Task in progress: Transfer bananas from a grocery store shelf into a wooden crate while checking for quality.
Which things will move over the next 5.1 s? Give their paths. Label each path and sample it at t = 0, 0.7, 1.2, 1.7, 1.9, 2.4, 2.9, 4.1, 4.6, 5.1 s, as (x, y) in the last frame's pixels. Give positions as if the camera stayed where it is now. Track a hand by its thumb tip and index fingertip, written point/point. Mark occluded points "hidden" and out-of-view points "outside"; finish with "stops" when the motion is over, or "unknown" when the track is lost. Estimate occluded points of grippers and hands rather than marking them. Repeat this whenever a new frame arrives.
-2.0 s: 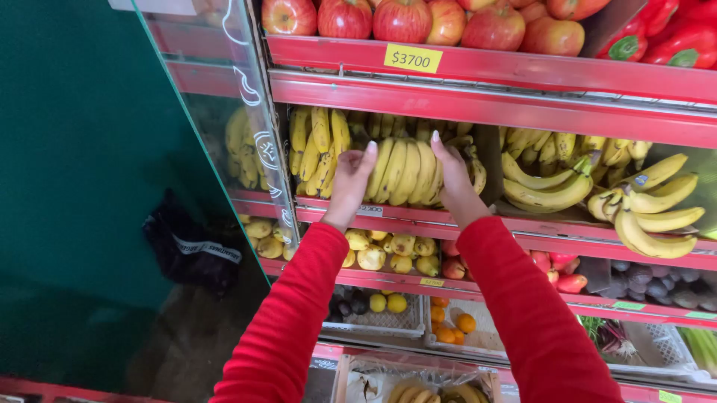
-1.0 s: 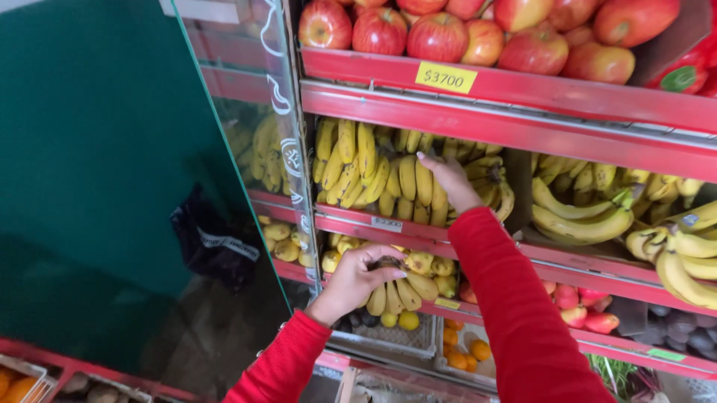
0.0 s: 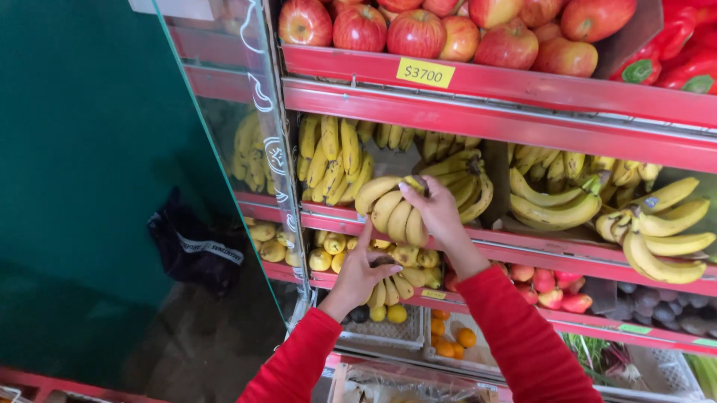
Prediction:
small yellow banana bunch: (387, 285) (350, 320) (350, 316) (354, 310) (348, 340) stops
wide yellow banana bunch: (394, 208) (423, 332) (399, 325) (396, 331) (396, 345) stops
curved yellow banana bunch: (465, 185) (465, 185) (465, 185) (465, 185) (465, 185) (451, 185) (415, 210) (342, 239) (338, 250) (345, 275)
spotted yellow banana bunch: (330, 146) (330, 146) (330, 146) (330, 146) (330, 146) (330, 146) (330, 146) (323, 166) (323, 171) (328, 207)
left hand: (398, 269)/(363, 218) (365, 328)/(363, 315) (360, 331)/(361, 321) (374, 312)/(386, 300) (398, 266)/(403, 256) (421, 204)/(429, 189) (424, 209)/(406, 155) (332, 250)/(318, 222) (333, 253)/(330, 238) (338, 274)/(334, 260)
right hand: (403, 188)/(406, 185) (418, 330)/(416, 315) (396, 338)/(395, 324) (395, 313)/(394, 296) (413, 266)/(413, 253) (460, 168)/(477, 166) (416, 185)/(414, 161) (333, 142)/(351, 132) (344, 133)/(344, 144) (353, 178)/(348, 179)

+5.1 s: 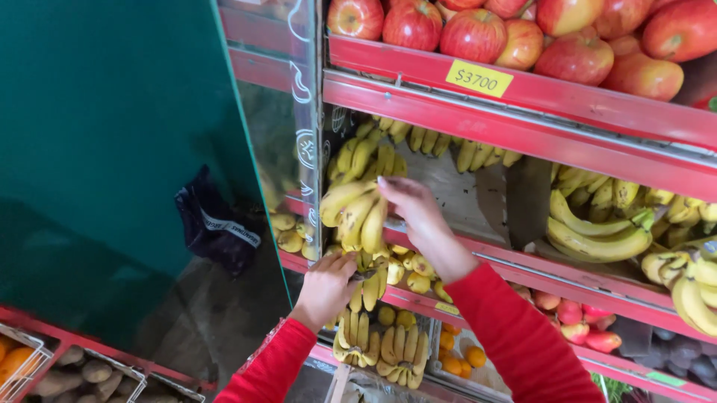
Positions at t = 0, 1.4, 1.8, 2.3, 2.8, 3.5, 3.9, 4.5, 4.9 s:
curved yellow banana bunch: (364, 282) (346, 298) (352, 310) stops
spotted yellow banana bunch: (356, 213) (383, 308) (391, 323) stops
plump yellow banana bunch: (361, 160) (361, 160) (361, 160) (376, 169) (412, 182) (415, 184) (409, 187) (408, 194) (407, 202)
short bruised banana bunch: (484, 156) (484, 156) (484, 156) (484, 156) (484, 156) (479, 162) (466, 156) (460, 197) (476, 211)
left hand: (356, 279)/(354, 264) (350, 306)/(344, 296) (365, 215)/(359, 203) (370, 167)/(345, 153) (391, 170)/(374, 153) (399, 179)/(395, 165) (395, 180)/(390, 165) (400, 184)/(396, 167) (397, 194)/(385, 176)
right hand: (383, 182)/(378, 183) (379, 330)/(380, 308) (406, 202)/(408, 191) (399, 152)/(384, 156) (417, 220)/(417, 181) (480, 122)/(492, 107) (471, 148)/(512, 122) (468, 188)/(484, 178) (491, 210)/(498, 191)

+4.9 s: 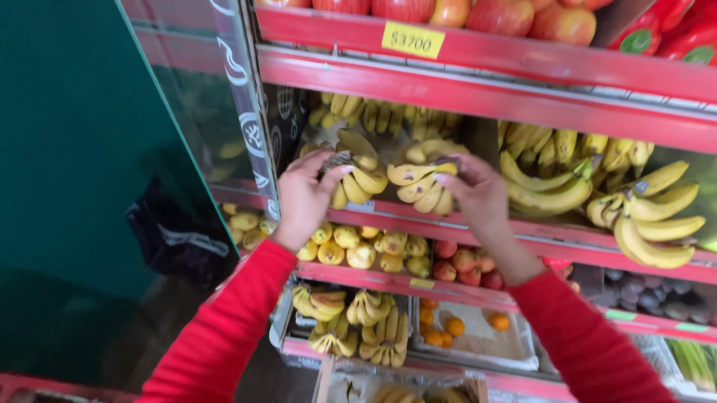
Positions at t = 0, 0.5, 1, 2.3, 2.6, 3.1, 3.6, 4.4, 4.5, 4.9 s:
plump yellow banana bunch: (353, 174) (379, 307) (410, 307) (393, 297) stops
short bruised banana bunch: (426, 179) (450, 332) (453, 319) (441, 296) stops
long yellow banana bunch: (431, 123) (431, 123) (431, 123) (431, 123) (425, 132) (424, 135) (422, 157) (402, 151) (389, 148) (352, 140)
left hand: (348, 171)/(336, 155) (383, 310)/(379, 302) (420, 322)/(415, 313) (364, 171)/(349, 156) (360, 171)/(344, 154) (353, 170)/(340, 155) (362, 167)/(342, 159) (414, 193)/(398, 163) (399, 185)/(391, 170) (350, 134)/(351, 132)
right hand: (440, 178)/(445, 159) (453, 332)/(452, 314) (452, 338)/(455, 321) (416, 162)/(430, 145) (419, 93)/(435, 77) (425, 101)/(434, 92) (433, 163)/(458, 149) (417, 153)/(436, 123) (411, 161)/(427, 118) (382, 134)/(381, 111)

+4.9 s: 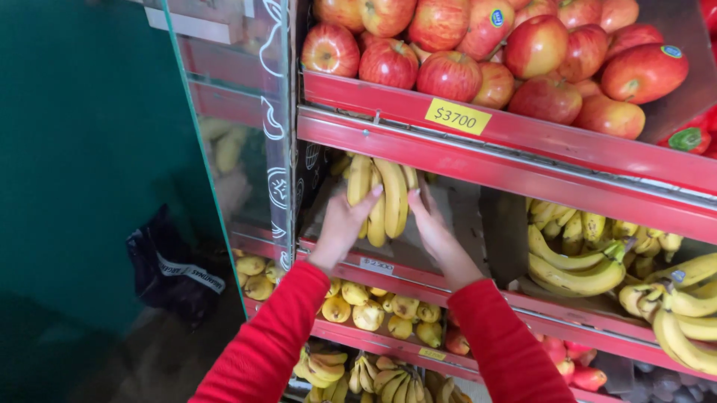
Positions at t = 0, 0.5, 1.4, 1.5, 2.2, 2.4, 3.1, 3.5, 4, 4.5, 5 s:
long yellow banana bunch: (379, 196) (343, 186) (349, 202) stops
left hand: (378, 191)/(378, 188) (363, 197)/(353, 166) outside/(354, 383) outside/(350, 400) outside outside outside outside outside outside outside
right hand: (409, 193)/(409, 168) (374, 181)/(364, 182) (433, 398)/(440, 381) outside/(435, 402) outside outside outside outside outside outside outside

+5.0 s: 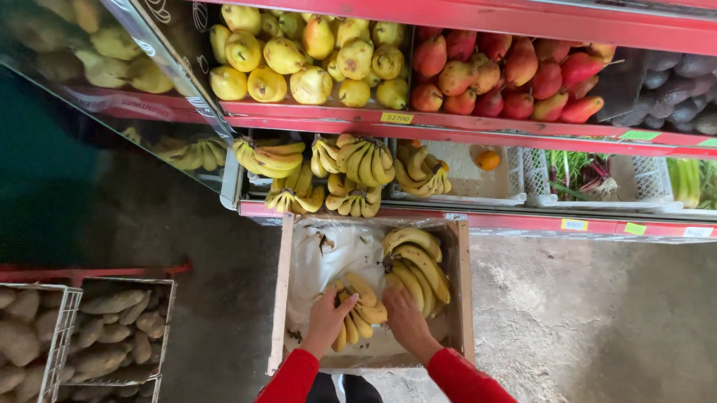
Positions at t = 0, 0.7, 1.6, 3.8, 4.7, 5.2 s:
golden banana bunch: (353, 308) (335, 314) (315, 297) hidden hidden hidden
large golden banana bunch: (412, 285) (421, 296) hidden (354, 196) hidden hidden
left hand: (355, 297)/(345, 294) (343, 310)/(332, 308) (300, 253)/(317, 242) (307, 244)/(321, 211) outside (241, 194)/(233, 170)
right hand: (390, 317)/(389, 292) (412, 323)/(418, 314) (319, 342)/(349, 257) unknown

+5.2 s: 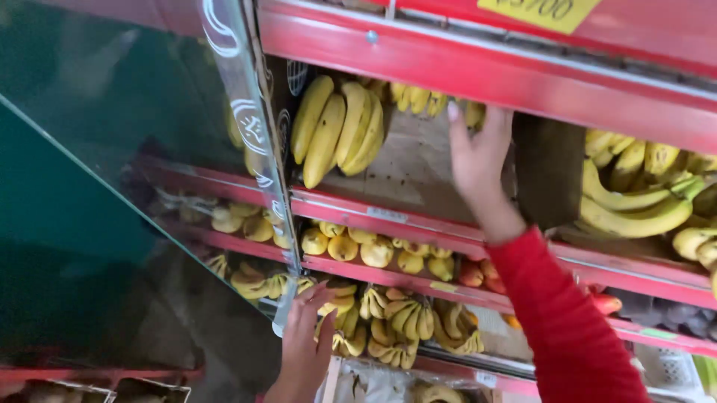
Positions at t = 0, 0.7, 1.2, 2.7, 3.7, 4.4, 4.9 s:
plump yellow banana bunch: (410, 316) (403, 303) (398, 336) (377, 322) hidden hidden hidden
left hand: (330, 318)/(329, 298) (347, 392)/(346, 369) (354, 393)/(351, 377) unknown
right hand: (450, 128)/(466, 101) (409, 299)/(416, 294) (408, 354)/(428, 335) (460, 336)/(450, 305) (466, 71)/(476, 48) (478, 61)/(485, 50) (417, 325)/(413, 314)

